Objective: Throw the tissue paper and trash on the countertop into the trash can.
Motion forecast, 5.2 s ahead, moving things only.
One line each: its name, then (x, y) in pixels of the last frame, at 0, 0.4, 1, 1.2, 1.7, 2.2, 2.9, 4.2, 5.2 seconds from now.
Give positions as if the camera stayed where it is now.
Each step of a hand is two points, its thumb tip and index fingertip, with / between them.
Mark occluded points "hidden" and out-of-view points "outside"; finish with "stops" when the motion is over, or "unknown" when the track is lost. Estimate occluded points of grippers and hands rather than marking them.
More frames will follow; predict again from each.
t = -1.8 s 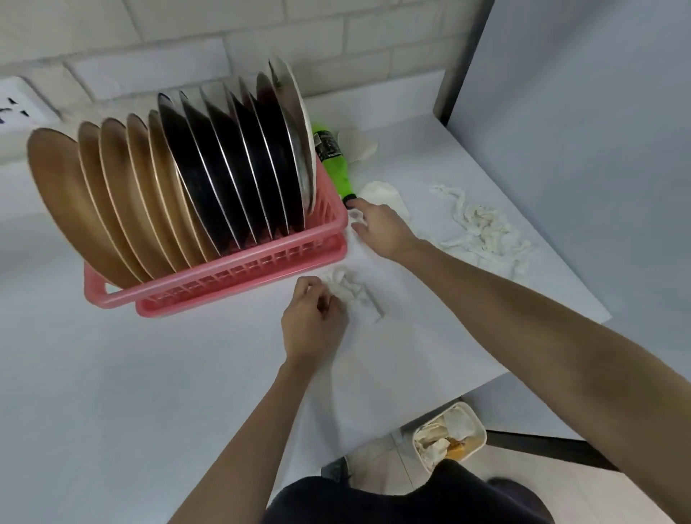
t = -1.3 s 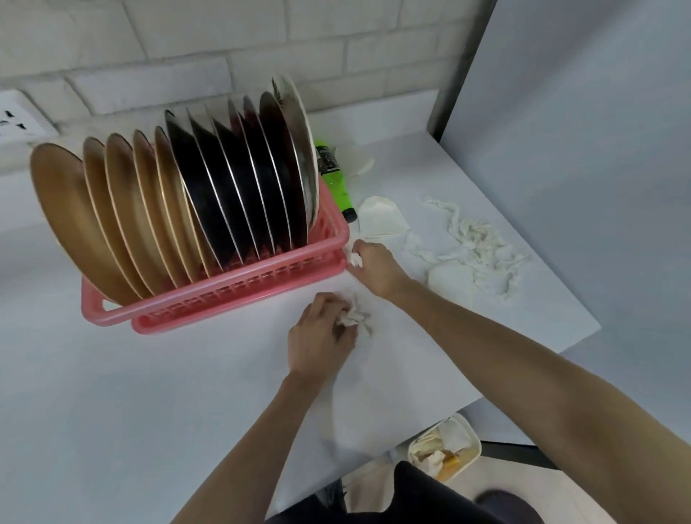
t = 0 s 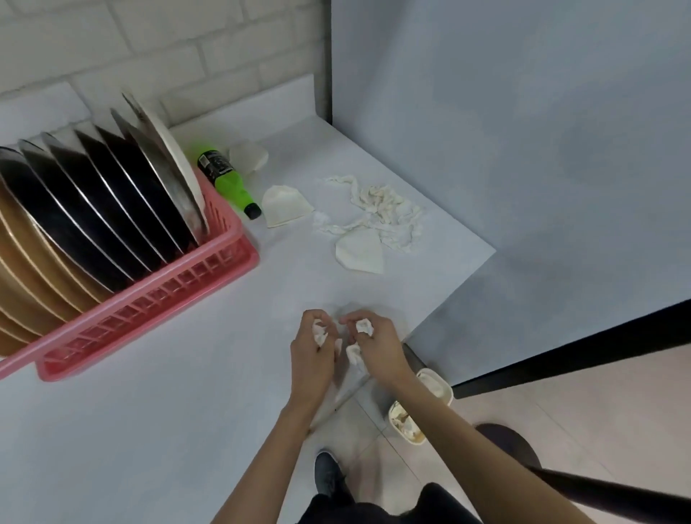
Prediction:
crumpled white tissue: (321, 334) (382, 392) (438, 452) (446, 454) (423, 418) (412, 402) (408, 419) stops
small crumpled white tissue: (362, 333) (465, 390) (526, 494) (531, 500) (470, 450) (442, 427) (419, 395) hidden hidden
folded white napkin: (360, 250) (360, 250) (360, 250) (360, 250) (360, 250) (360, 250) (360, 250) (360, 250) (363, 268)
left hand: (330, 336)/(332, 326) (407, 386)/(400, 400) (474, 448)/(477, 468) (478, 443)/(477, 482) (435, 407)/(431, 432) (419, 405)/(418, 401) (409, 432)/(408, 416) (447, 430)/(464, 429) (380, 287)/(368, 269)
right hand: (357, 324)/(343, 329) (435, 405)/(445, 411) (514, 443)/(512, 490) (524, 473)/(531, 502) (473, 429)/(475, 453) (445, 415)/(438, 420) (437, 396)/(431, 400) (477, 427)/(471, 423) (433, 273)/(423, 260)

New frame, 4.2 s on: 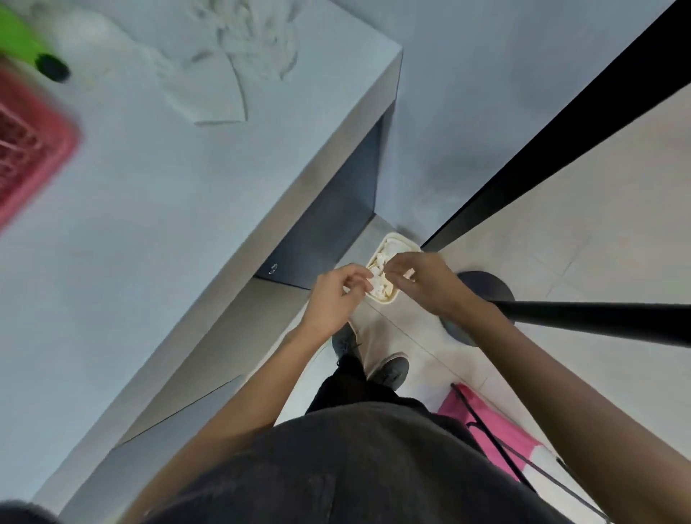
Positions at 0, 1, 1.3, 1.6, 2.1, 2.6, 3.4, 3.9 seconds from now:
folded white napkin: (205, 90) (209, 113) (210, 116) (213, 116) (211, 115) (210, 116) (177, 100) (256, 122)
torn white tissue piece: (270, 52) (270, 52) (270, 52) (270, 52) (249, 26) outside (276, 26) (356, 128)
left hand: (357, 286)/(373, 281) (233, 135)/(220, 115) (225, 122)/(196, 100) (224, 128)/(196, 102) (221, 126)/(197, 100) (221, 127)/(196, 100) (180, 96)/(161, 81) (217, 72)/(273, 83)
right hand: (391, 276)/(387, 273) (293, 95)/(279, 80) (264, 72)/(266, 24) (312, 53)/(281, 65) (244, 53)/(253, 58) outside outside (340, 121)/(349, 106)

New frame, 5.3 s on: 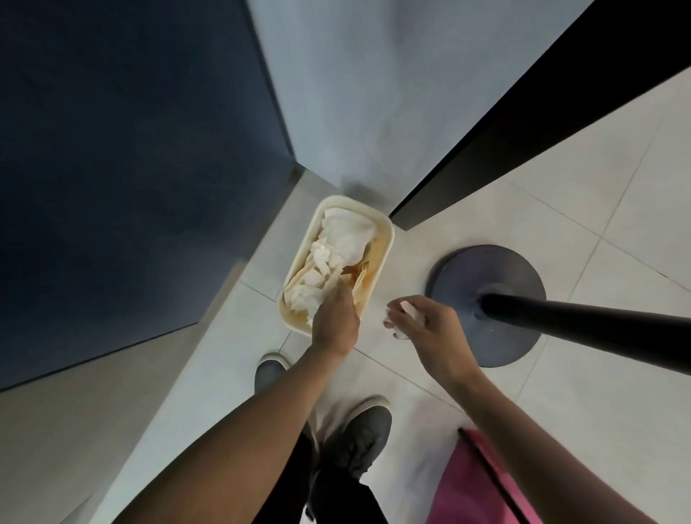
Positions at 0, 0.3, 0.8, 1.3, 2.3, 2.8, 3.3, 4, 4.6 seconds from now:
folded white napkin: (353, 286) (349, 291) (341, 299) (328, 302) stops
torn white tissue piece: (406, 318) (383, 253) (352, 267) (342, 269) hidden hidden hidden hidden hidden
left hand: (353, 301)/(348, 281) (350, 321)/(348, 300) (349, 305)/(341, 277) (315, 312)/(321, 301) unknown
right hand: (391, 312)/(388, 312) (370, 251)/(366, 255) (352, 263)/(356, 231) (359, 295)/(353, 279) unknown

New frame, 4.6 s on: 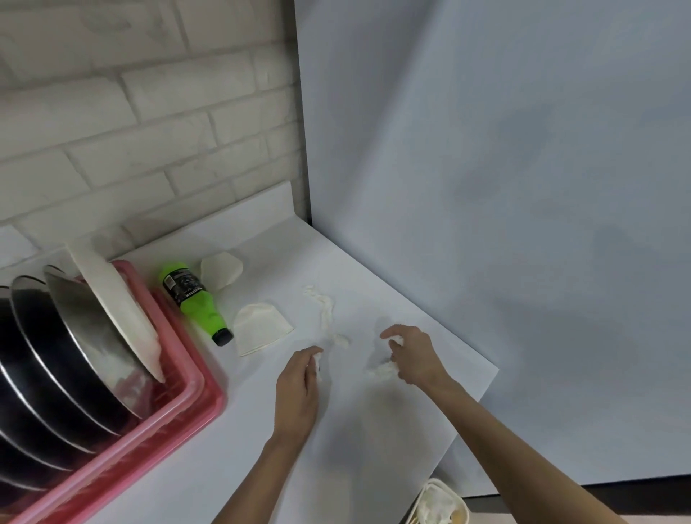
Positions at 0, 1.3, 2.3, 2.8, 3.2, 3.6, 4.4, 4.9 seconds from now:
thin white tissue strip: (317, 364) hidden hidden hidden hidden outside outside outside
shredded white tissue clump: (389, 365) hidden hidden hidden hidden outside (438, 512) (439, 517)
left hand: (308, 361)/(321, 353) (329, 360)/(309, 392) (365, 426)/(346, 470) outside outside outside outside outside
right hand: (396, 344)/(382, 340) (364, 353)/(383, 387) (401, 418)/(415, 470) outside outside outside (447, 520)/(448, 521) outside

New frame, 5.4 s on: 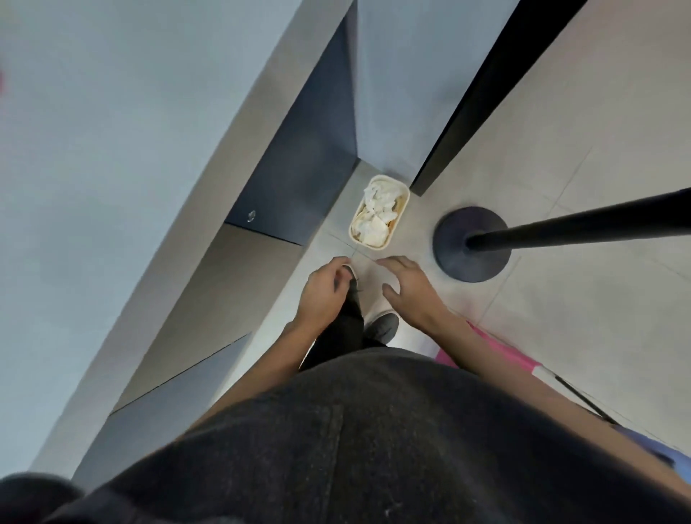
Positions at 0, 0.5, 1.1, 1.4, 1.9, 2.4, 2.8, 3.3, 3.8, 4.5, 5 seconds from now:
twisted white tissue strip: outside outside outside outside outside outside outside (228, 12) (381, 172) (396, 218) (401, 234)
folded white napkin: outside outside outside outside outside outside outside (134, 62) (312, 199) (366, 218) (374, 197)
left hand: (346, 273)/(351, 261) (292, 210)/(303, 192) outside outside outside outside outside (99, 42)/(112, 59) (276, 157)/(292, 157) (351, 205)/(356, 193) (365, 197)/(366, 185)
right hand: (386, 286)/(378, 261) (331, 217)/(316, 199) (203, 65)/(188, 52) (188, 27)/(181, 14) outside outside outside (220, 12)/(211, 24) (384, 165)/(370, 185) (426, 226)/(430, 245) (406, 231)/(403, 233)

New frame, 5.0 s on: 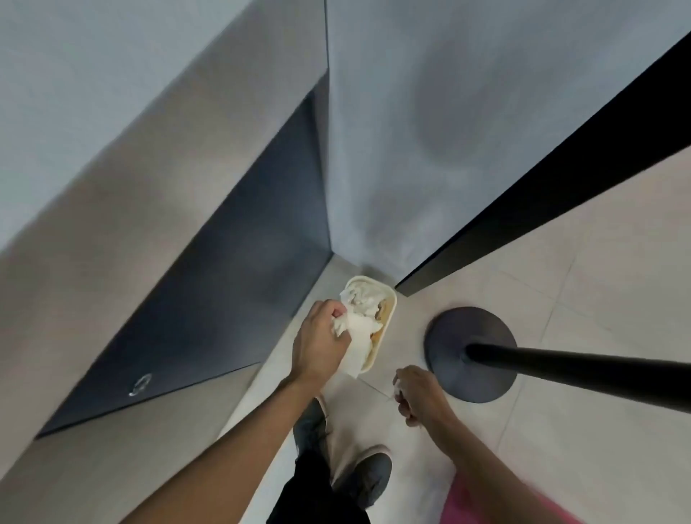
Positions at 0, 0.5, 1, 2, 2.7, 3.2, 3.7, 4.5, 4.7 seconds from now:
twisted white tissue strip: (397, 389) (382, 379) (382, 363) (375, 331) hidden hidden hidden hidden hidden
folded white napkin: (356, 340) (378, 319) (380, 315) (364, 317) (364, 317) (364, 317) hidden hidden hidden
left hand: (343, 333)/(345, 317) (378, 305)/(375, 296) (386, 319)/(385, 309) (338, 327)/(341, 324) (332, 402)/(340, 411) outside outside outside outside
right hand: (404, 384)/(400, 389) (385, 369)/(384, 377) (386, 357)/(383, 360) (384, 322)/(376, 328) (372, 424)/(368, 425) (110, 346)/(121, 360) outside outside outside

